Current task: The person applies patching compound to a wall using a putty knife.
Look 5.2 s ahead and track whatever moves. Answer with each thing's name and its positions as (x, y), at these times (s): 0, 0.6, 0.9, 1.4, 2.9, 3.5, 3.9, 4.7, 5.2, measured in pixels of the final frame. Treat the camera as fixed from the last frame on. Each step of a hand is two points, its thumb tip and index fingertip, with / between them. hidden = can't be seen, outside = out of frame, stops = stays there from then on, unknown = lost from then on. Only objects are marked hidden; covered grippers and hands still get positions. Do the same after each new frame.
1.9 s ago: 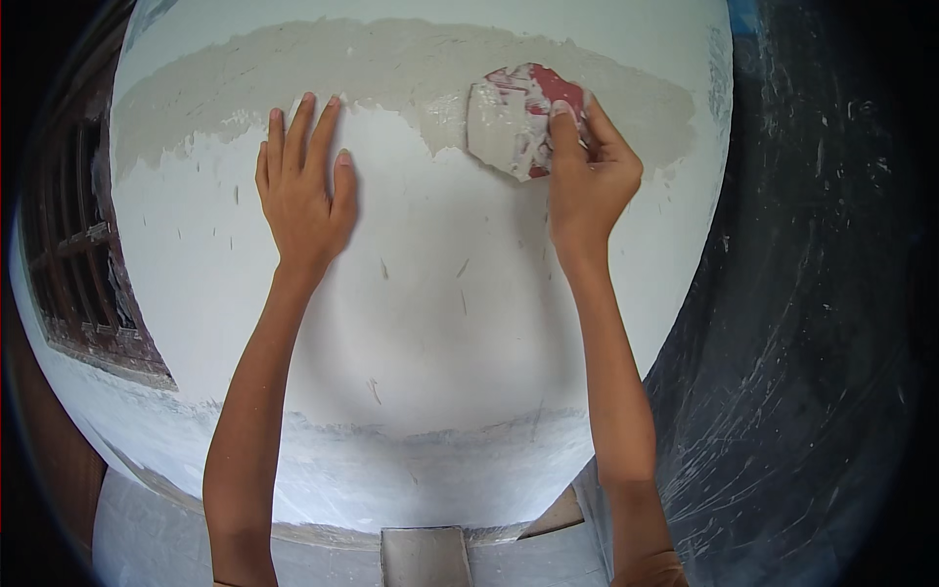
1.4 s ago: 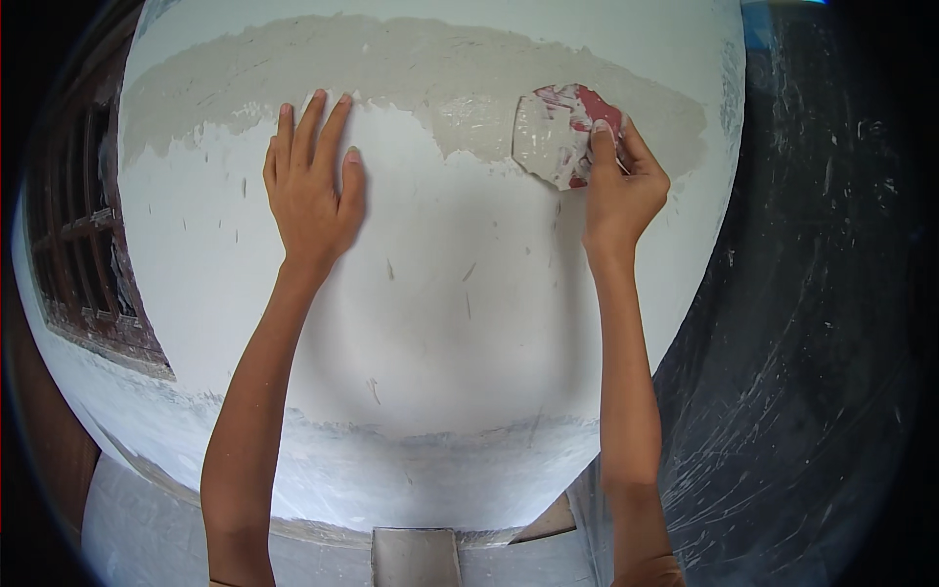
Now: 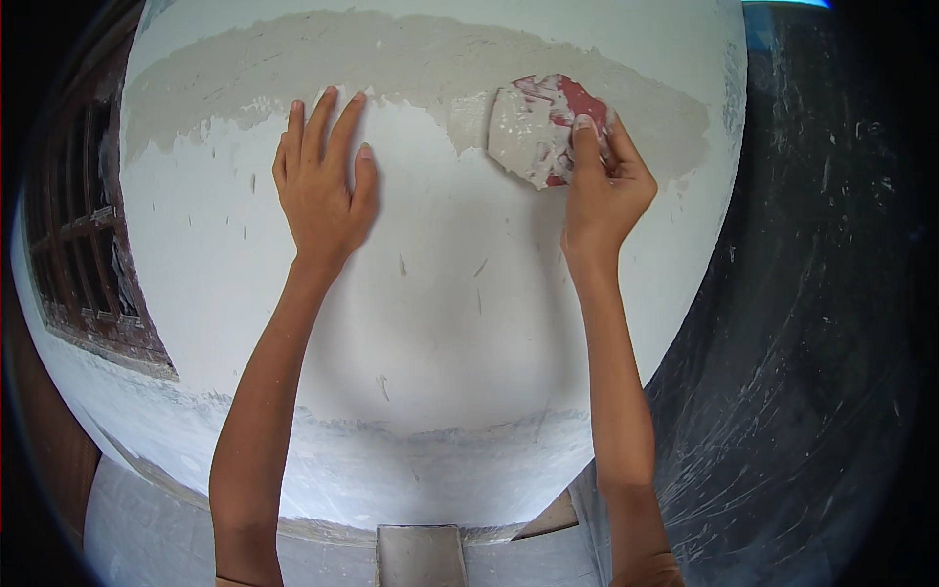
red plastic putty knife: (543, 129) (603, 154) (542, 143) (602, 143) (552, 114) (591, 147) (536, 117) (509, 98) (562, 77)
right hand: (582, 128)/(599, 111) (636, 156)/(653, 145) (582, 143)/(601, 126) (637, 146)/(650, 137) (590, 108)/(603, 90) (622, 149)/(638, 140) (571, 111)/(586, 95) (530, 72)/(538, 47) (586, 54)/(593, 34)

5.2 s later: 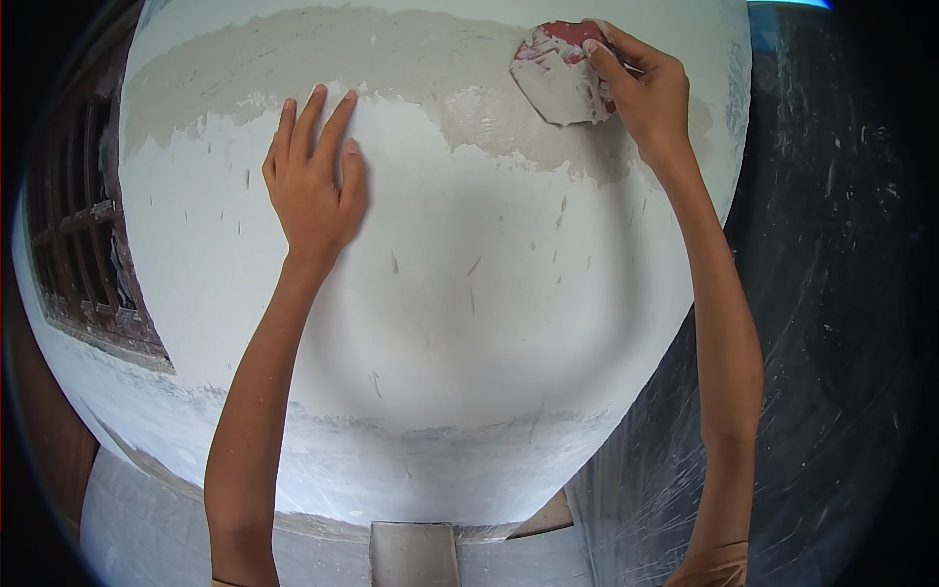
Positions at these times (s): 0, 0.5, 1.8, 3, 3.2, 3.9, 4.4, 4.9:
red plastic putty knife: (562, 73) (546, 90) (533, 113) (576, 122) (519, 111) (587, 125) (548, 175) (438, 395)
right hand: (587, 50)/(595, 31) (573, 63)/(577, 38) (577, 109)/(593, 98) (612, 122)/(623, 112) (570, 106)/(587, 96) (618, 121)/(631, 117) (584, 164)/(605, 157) (469, 390)/(468, 377)

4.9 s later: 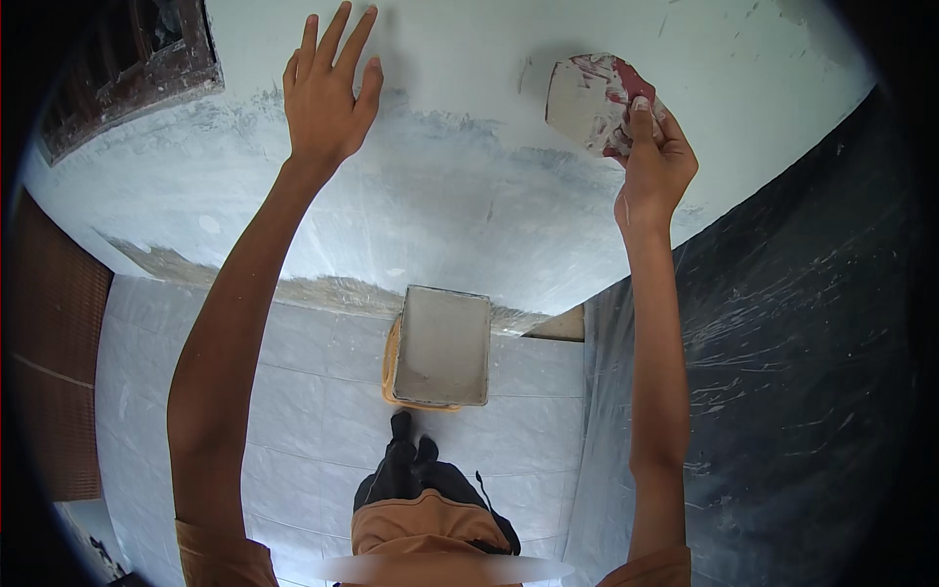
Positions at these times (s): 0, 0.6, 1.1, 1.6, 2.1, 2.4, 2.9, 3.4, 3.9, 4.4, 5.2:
red plastic putty knife: (597, 104) (470, 313) (433, 368) (425, 378) (420, 381) (420, 382) (421, 384) (421, 383) (421, 383) (428, 354) (550, 170)
left hand: (376, 62)/(377, 14) (368, 300)/(364, 271) (378, 365)/(371, 345) (397, 389)/(395, 380) (396, 388)/(397, 380) (395, 388)/(398, 380) (395, 388)/(397, 380) (395, 388)/(397, 380) (396, 389)/(396, 379) (387, 377)/(386, 365) (378, 169)/(367, 114)
right hand: (641, 105)/(633, 97) (487, 309)/(493, 303) (443, 365)/(449, 357) (431, 378)/(436, 369) (425, 382)/(430, 373) (425, 380)/(429, 372) (426, 381)/(432, 374) (428, 382)/(433, 373) (431, 381)/(436, 373) (442, 353)/(445, 344) (588, 180)/(576, 158)

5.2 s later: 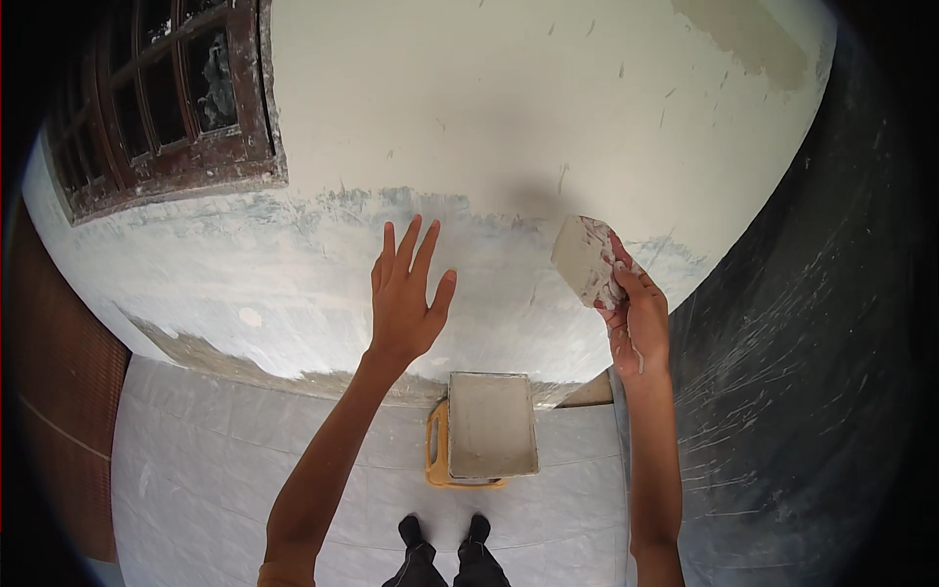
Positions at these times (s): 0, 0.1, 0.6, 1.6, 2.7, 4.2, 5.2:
red plastic putty knife: (590, 261) (608, 237) (708, 91) outside (692, 25) outside (687, 4)
left hand: (449, 274)/(434, 225) (456, 247)/(443, 192) (507, 6)/outside outside outside unknown
right hand: (620, 265)/(607, 248) (642, 241)/(628, 223) (741, 103)/(721, 97) (642, 27)/(639, 1) (709, 39)/(715, 19) outside (719, 15)/(724, 11)

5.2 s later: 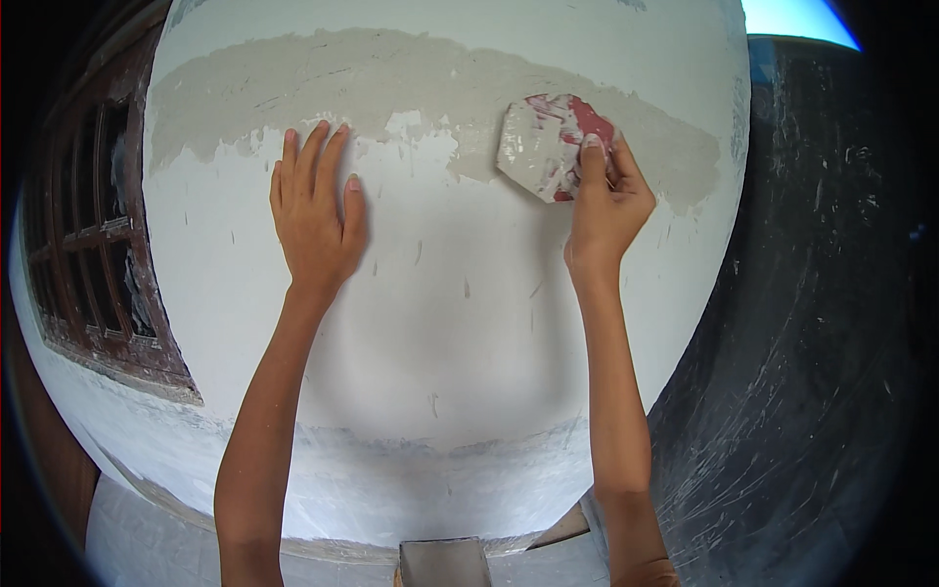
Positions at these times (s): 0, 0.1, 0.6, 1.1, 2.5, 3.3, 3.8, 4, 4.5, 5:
red plastic putty knife: (552, 145) (523, 152) (586, 165) (615, 169) (510, 149) (512, 148) (546, 140) (624, 157) (582, 157) (545, 146)
right hand: (590, 146)/(601, 131) (568, 151)/(581, 133) (617, 165)/(627, 152) (637, 167)/(645, 156) (555, 143)/(564, 129) (556, 143)/(569, 131) (590, 137)/(600, 129) (643, 161)/(650, 154) (610, 163)/(611, 151) (596, 153)/(602, 142)

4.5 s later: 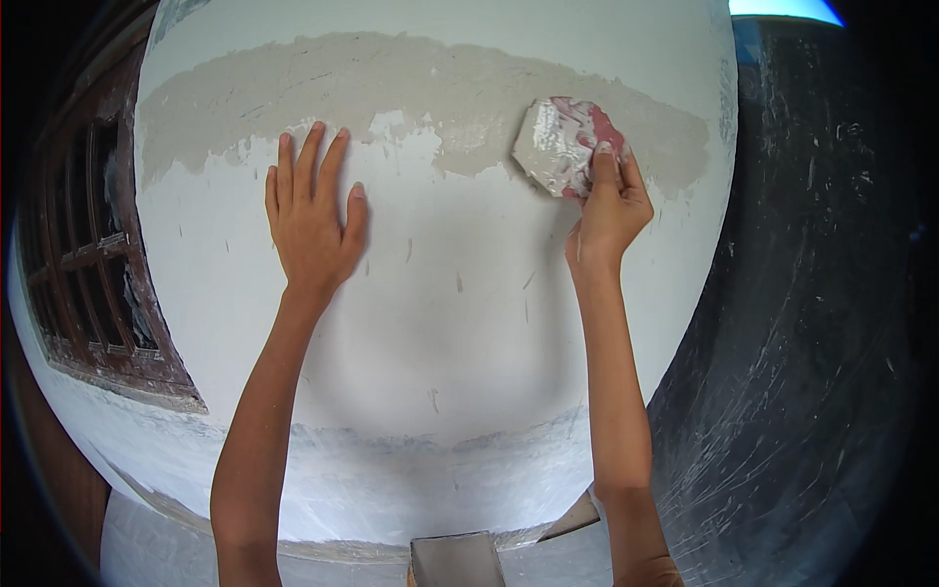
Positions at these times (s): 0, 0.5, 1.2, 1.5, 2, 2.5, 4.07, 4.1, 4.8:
red plastic putty knife: (566, 145) (528, 136) (597, 129) (497, 105) (531, 77) (565, 83) (578, 132) (585, 132) (489, 132)
right hand: (595, 149)/(595, 138) (580, 141)/(586, 129) (613, 125)/(619, 119) (532, 85)/(543, 69) (555, 55)/(561, 41) (586, 75)/(593, 71) (587, 125)/(600, 117) (602, 127)/(611, 120) (532, 121)/(546, 113)

